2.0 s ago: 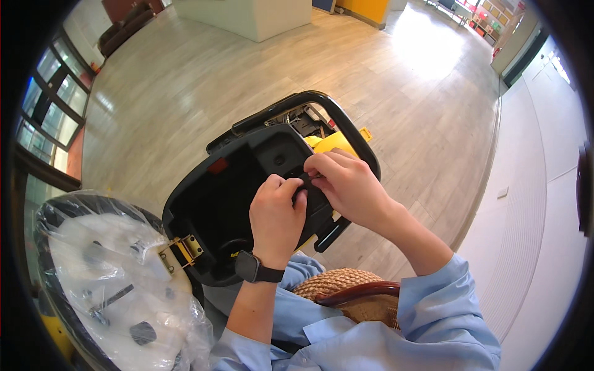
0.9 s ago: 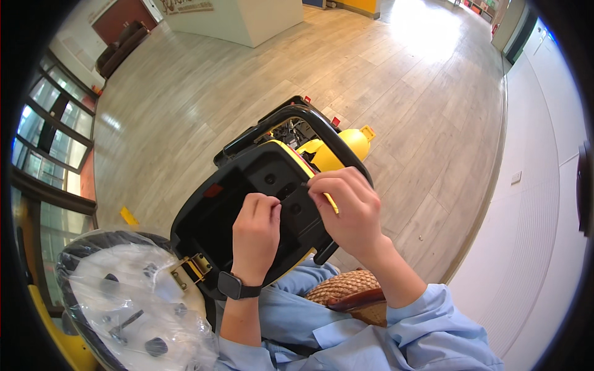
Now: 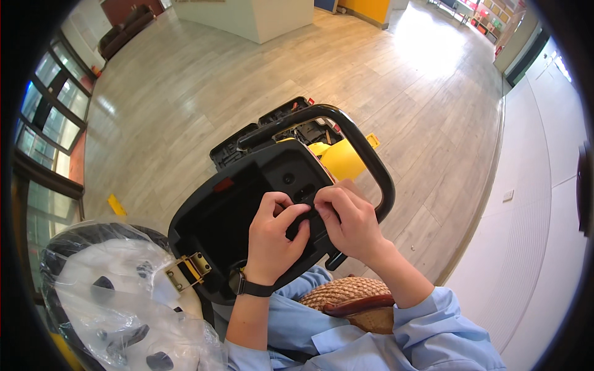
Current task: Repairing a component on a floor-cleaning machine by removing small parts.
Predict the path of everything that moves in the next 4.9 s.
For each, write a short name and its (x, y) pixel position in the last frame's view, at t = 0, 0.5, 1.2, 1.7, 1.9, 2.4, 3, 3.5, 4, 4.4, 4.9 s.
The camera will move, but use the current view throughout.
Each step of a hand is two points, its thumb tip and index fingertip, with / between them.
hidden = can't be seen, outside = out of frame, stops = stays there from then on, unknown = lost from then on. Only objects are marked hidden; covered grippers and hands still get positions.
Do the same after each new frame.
left hand: (303, 224)/(304, 209) (308, 222)/(292, 213) (310, 224)/(293, 235) (313, 223)/(294, 235) (312, 223)/(294, 235) (319, 267)/(301, 259) (313, 265)/(299, 259) (314, 264)/(300, 259) (314, 263)/(300, 259) (313, 263)/(300, 256) (315, 261)/(300, 253)
right hand: (320, 205)/(321, 202) (317, 212)/(315, 205) (325, 214)/(326, 207) (330, 214)/(326, 206) (325, 213)/(326, 207) (317, 211)/(325, 205) (311, 212)/(328, 207) (321, 213)/(321, 206) (324, 217)/(320, 209) (327, 212)/(322, 205) (326, 211)/(310, 203)

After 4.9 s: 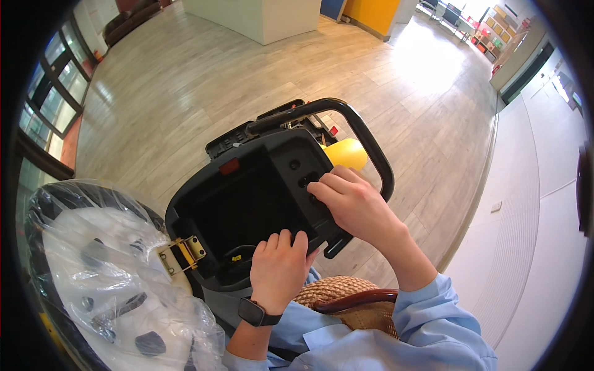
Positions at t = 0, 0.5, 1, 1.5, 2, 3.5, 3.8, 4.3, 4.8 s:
left hand: (312, 252)/(298, 243) (312, 251)/(299, 244) (313, 250)/(299, 244) (312, 250)/(298, 245) (315, 248)/(300, 244) (311, 248)/(294, 247) (311, 237)/(298, 223) (312, 204)/(309, 202) (317, 213)/(306, 197)
right hand: (327, 200)/(314, 190) (314, 199)/(315, 192) (319, 205)/(322, 201) (317, 202)/(321, 198) (314, 198)/(323, 195) (324, 206)/(314, 197) (340, 200)/(341, 191) (332, 179)/(341, 177) (324, 201)/(327, 197)

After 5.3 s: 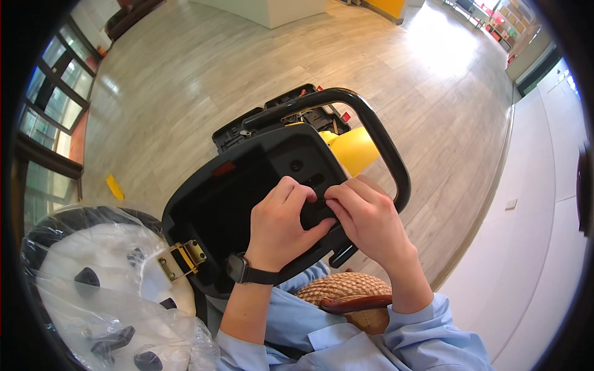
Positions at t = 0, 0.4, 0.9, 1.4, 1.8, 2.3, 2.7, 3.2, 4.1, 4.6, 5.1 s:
small metal screwdriver bit: hidden (320, 200) (323, 200) (325, 200) (327, 200) (327, 201) (325, 200) (325, 201) (346, 197) (349, 196) (229, 225)
left hand: (326, 219)/(312, 201) (326, 216)/(313, 200) (323, 215)/(312, 200) (323, 215)/(312, 201) (322, 213)/(312, 200) (320, 214)/(316, 199) (321, 215)/(315, 200) (320, 214)/(316, 200) (229, 185)/(224, 170) (209, 199)/(211, 195) (230, 259)/(209, 253)
right hand: (333, 206)/(333, 200) (333, 215)/(326, 209) (335, 202)/(337, 197) (333, 205)/(334, 202) (335, 203)/(336, 200) (335, 203)/(339, 201) (332, 203)/(335, 202) (334, 203)/(337, 202) (342, 202)/(360, 200) (348, 194)/(350, 187) (230, 254)/(242, 242)

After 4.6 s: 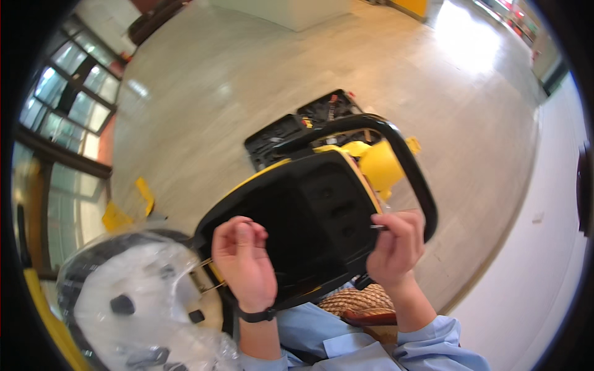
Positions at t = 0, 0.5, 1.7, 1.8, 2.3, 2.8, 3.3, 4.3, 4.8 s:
small metal screwdriver bit: (378, 226) (260, 248) (219, 249) (217, 257) hidden hidden hidden (223, 250) (222, 252)
left hand: (242, 225)/(243, 219) (260, 277)/(240, 271) (269, 294)/(229, 285) (266, 293)/(225, 285) (265, 293)/(224, 284) (260, 294)/(218, 287) (257, 278)/(243, 272) (254, 269)/(235, 258) (256, 267)/(237, 257)
right hand: (377, 224)/(380, 218) (260, 274)/(273, 263) (229, 244)/(231, 240) (225, 248)/(227, 245) (225, 250)/(229, 248) (220, 251)/(221, 247) (227, 247)/(227, 243) stops

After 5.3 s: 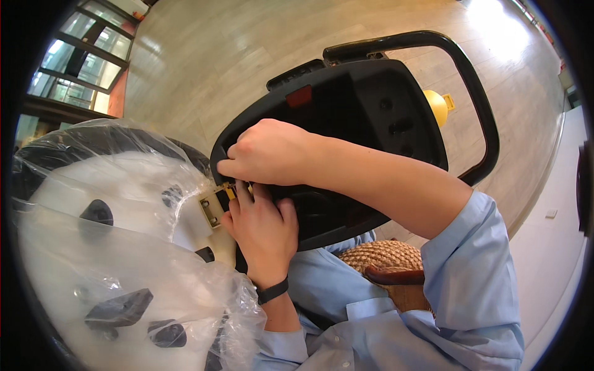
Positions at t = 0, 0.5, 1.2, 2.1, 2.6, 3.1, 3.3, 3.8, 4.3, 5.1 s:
left hand: (280, 201)/(259, 187) (280, 201)/(259, 185) (280, 200)/(260, 186) (283, 201)/(260, 187) (280, 202)/(262, 188) (282, 202)/(262, 190) (282, 202)/(264, 192) (276, 202)/(263, 199) (281, 205)/(267, 205) (291, 199)/(277, 196)

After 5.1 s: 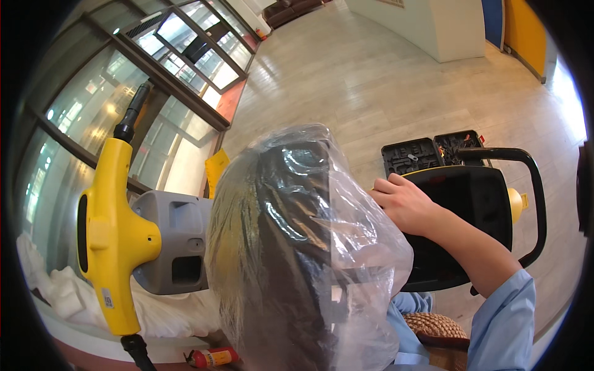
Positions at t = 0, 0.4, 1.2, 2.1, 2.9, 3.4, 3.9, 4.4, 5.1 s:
left hand: (397, 251)/(387, 246) (397, 251)/(387, 247) (397, 251)/(388, 248) (396, 250)/(387, 243) (397, 251)/(387, 231) (391, 251)/(381, 238) (392, 253)/(383, 235) (395, 250)/(387, 237) (393, 251)/(382, 235)

